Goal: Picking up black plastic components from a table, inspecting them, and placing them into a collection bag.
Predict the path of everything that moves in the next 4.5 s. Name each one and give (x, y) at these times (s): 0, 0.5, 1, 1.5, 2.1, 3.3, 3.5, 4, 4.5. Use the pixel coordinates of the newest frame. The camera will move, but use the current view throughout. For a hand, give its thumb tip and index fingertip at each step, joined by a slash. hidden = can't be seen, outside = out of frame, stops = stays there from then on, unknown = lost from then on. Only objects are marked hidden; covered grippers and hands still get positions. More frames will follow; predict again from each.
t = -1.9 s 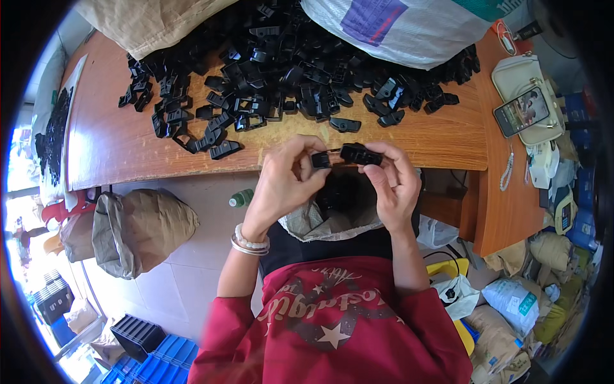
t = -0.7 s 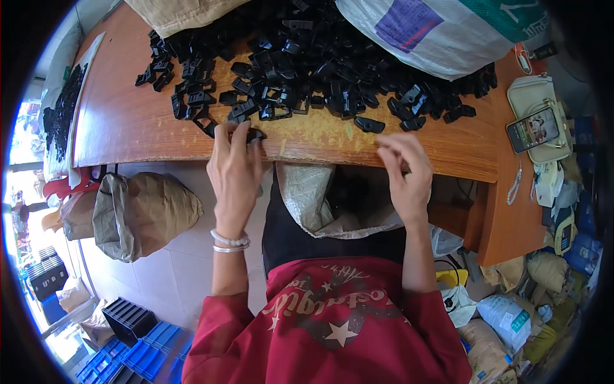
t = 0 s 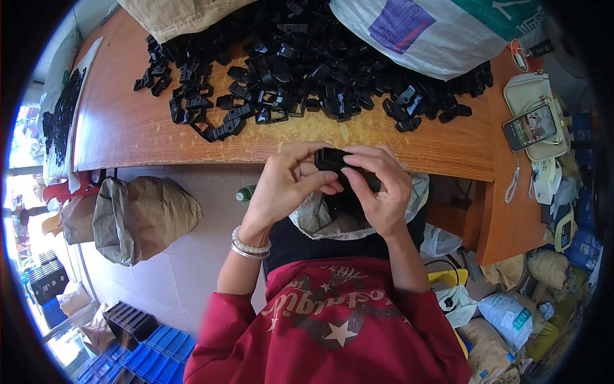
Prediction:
black plastic buckle frame: (329, 159) (336, 170) hidden hidden hidden hidden hidden hidden hidden
black plastic buckle frame: (227, 129) (227, 129) (242, 135) (327, 156) (350, 169) hidden hidden hidden hidden
black plastic buckle lever: (409, 124) (409, 124) (409, 124) (421, 134) (367, 172) hidden hidden hidden hidden
black plastic buckle frame: (240, 113) (240, 113) (240, 113) (240, 113) (240, 113) (337, 163) (353, 171) (346, 168) (350, 190)
black plastic buckle lever: (394, 109) (394, 109) (394, 109) (394, 109) (394, 109) (383, 134) (379, 153) (365, 167) hidden
left hand: (328, 172)/(330, 147) (338, 185)/(340, 153) (232, 144)/(230, 127) (322, 156)/(327, 152) (351, 175)/(356, 147) (327, 167)/(337, 148) (342, 181)/(350, 153) (348, 180)/(347, 155) (329, 161)/(316, 138)
right hand: (347, 170)/(350, 157) (348, 175)/(351, 153) (416, 131)/(416, 115) (422, 143)/(428, 131) (364, 176)/(367, 160) (383, 145)/(391, 123) (380, 165)/(385, 144) (365, 179)/(362, 167) (362, 189)/(364, 167)

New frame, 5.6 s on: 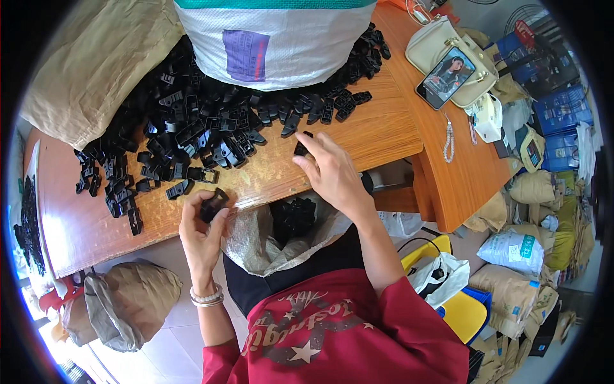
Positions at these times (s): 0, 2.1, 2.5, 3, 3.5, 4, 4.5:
black plastic buckle frame: (179, 189) (188, 196) (240, 206) (254, 197) (246, 208) (254, 213) hidden
black plastic buckle lever: hidden (294, 123) (271, 168) (262, 202) (270, 210) (275, 213) hidden
left hand: (225, 211)/(211, 195) (181, 205)/(177, 191) (241, 210)/(246, 204) (256, 212)/(256, 204) (248, 220)/(247, 203) (252, 219)/(247, 197) (206, 196)/(207, 181)
right hand: (299, 160)/(301, 136) (308, 130)/(298, 116) (280, 174)/(283, 159) (260, 212)/(262, 203) (261, 211)/(256, 203) (265, 214)/(257, 198) (298, 123)/(291, 109)

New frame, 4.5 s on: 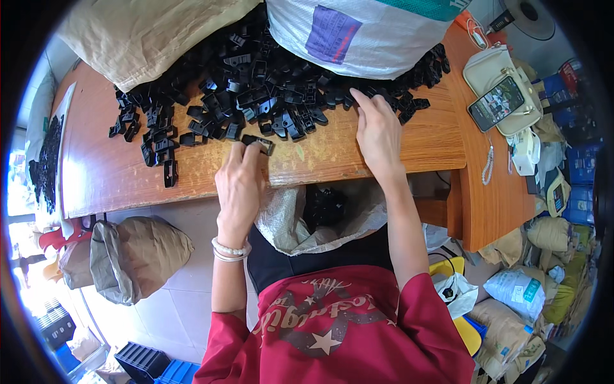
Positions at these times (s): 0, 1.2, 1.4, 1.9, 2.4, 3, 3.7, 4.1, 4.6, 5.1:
black plastic buckle frame: (257, 145) (290, 152) (293, 164) (313, 185) hidden hidden hidden hidden hidden hidden
black plastic buckle lever: hidden (338, 132) (334, 141) (328, 185) hidden hidden hidden hidden hidden hidden
black plastic buckle frame: hidden hidden hidden hidden hidden (261, 119) (294, 157) (312, 177) (319, 179) hidden
black plastic buckle lever: hidden hidden hidden hidden hidden (379, 129) (355, 145) (329, 175) (331, 174) hidden
left hand: (254, 162)/(259, 147) (299, 161)/(286, 139) (302, 176)/(291, 150) (320, 196)/(322, 175) (310, 192)/(306, 184) (266, 129)/(260, 115) (303, 170)/(290, 156) (317, 189)/(308, 168) (324, 192)/(322, 163) (293, 141)/(296, 117)
right hand: (360, 114)/(355, 98) (348, 133)/(342, 128) (348, 141)/(338, 136) (332, 187)/(331, 172) (346, 202)/(345, 192) (380, 134)/(382, 120) (362, 154)/(362, 139) (328, 183)/(325, 169) (332, 186)/(333, 159) (361, 172)/(357, 161)

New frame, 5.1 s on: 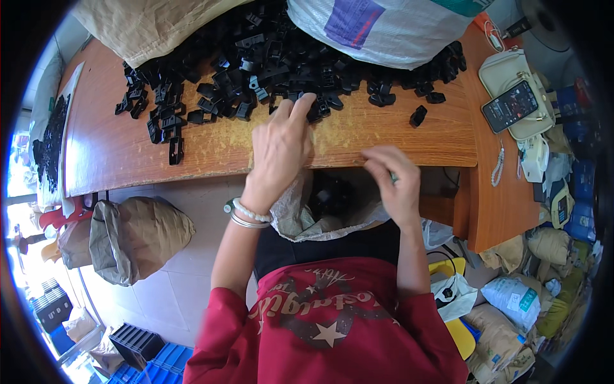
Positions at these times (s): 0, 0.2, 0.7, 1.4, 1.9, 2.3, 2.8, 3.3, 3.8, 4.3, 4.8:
black plastic buckle frame: hidden hidden hidden (284, 80) (337, 148) (332, 162) hidden hidden hidden hidden hidden
black plastic buckle lever: (418, 116) (418, 116) (402, 127) (401, 128) (353, 150) (347, 159) hidden hidden hidden hidden hidden
black plastic buckle frame: (278, 103) (278, 103) (278, 103) (278, 103) (278, 103) (278, 103) (286, 116) (295, 129) (310, 143) (309, 174) hidden
black plastic buckle lever: hidden hidden hidden hidden (309, 109) (309, 109) (311, 111) (336, 113) (327, 141) (322, 171) hidden
left hand: (306, 124)/(311, 99) (294, 102)/(300, 78) (300, 78)/(299, 69) (297, 85)/(289, 66) (337, 164)/(337, 143) (335, 171)/(335, 146) (287, 110)/(276, 111) (300, 143)/(288, 118) (314, 155)/(308, 131) (310, 173)/(297, 137) (303, 125)/(284, 119)
right hand: (374, 161)/(370, 150) (429, 131)/(426, 111) (399, 131)/(406, 119) (394, 136)/(401, 122) (354, 160)/(355, 139) (348, 164)/(349, 141) (313, 125)/(320, 112) (341, 128)/(345, 112) (328, 151)/(324, 130) (323, 170)/(320, 153) (337, 109)/(336, 98)

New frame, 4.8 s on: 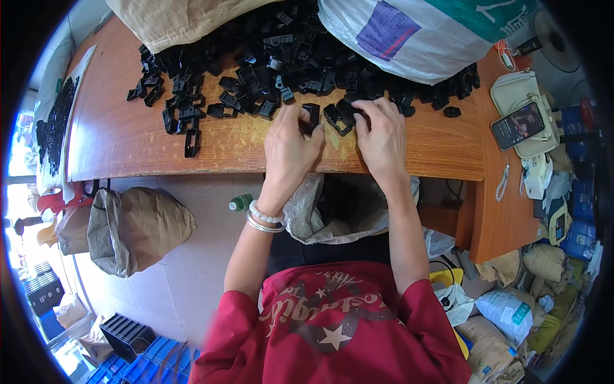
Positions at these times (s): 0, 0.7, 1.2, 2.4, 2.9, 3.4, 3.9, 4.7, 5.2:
black plastic buckle frame: (309, 118) (327, 146) (330, 160) hidden hidden hidden hidden hidden hidden
black plastic buckle lever: (349, 111) (342, 148) (344, 159) hidden hidden hidden hidden hidden hidden
black plastic buckle frame: (337, 119) (337, 119) (337, 119) (334, 127) (333, 124) (346, 146) (349, 147) (353, 156) (360, 159)
black plastic buckle lever: hidden hidden hidden hidden hidden (403, 107) (377, 112) (366, 161) (371, 161)
left hand: (324, 128)/(305, 121) (333, 157)/(330, 146) (334, 172)/(333, 141) (327, 134)/(323, 114) (324, 132)/(320, 112) (342, 157)/(337, 136) (344, 160)/(341, 139) (349, 170)/(349, 151) (355, 173)/(360, 145)
right hand: (357, 116)/(358, 105) (352, 155)/(348, 143) (349, 166)/(344, 150) (406, 226)/(400, 229) (426, 246)/(421, 242) (399, 118)/(411, 108) (371, 117)/(383, 115) (365, 168)/(368, 155) (364, 172)/(367, 152)

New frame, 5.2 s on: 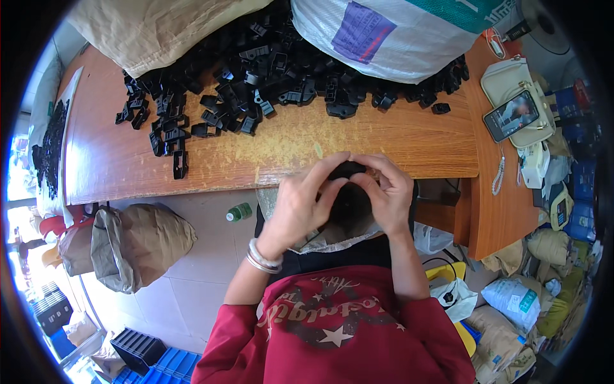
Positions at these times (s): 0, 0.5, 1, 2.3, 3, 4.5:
black plastic buckle lever: (342, 110) (339, 109) (334, 132) hidden hidden hidden
black plastic buckle frame: hidden hidden (246, 125) (246, 125) (246, 125) (257, 133)
left hand: (340, 183)/(343, 155) (275, 108)/(274, 88) (294, 150)/(278, 132) (304, 135)/(296, 112) (308, 157)/(296, 138) (254, 141)/(245, 133)
right hand: (350, 180)/(352, 161) (350, 116)/(351, 106) (338, 133)/(332, 117) (334, 154)/(333, 146) (326, 143)/(324, 126) (348, 107)/(353, 97)

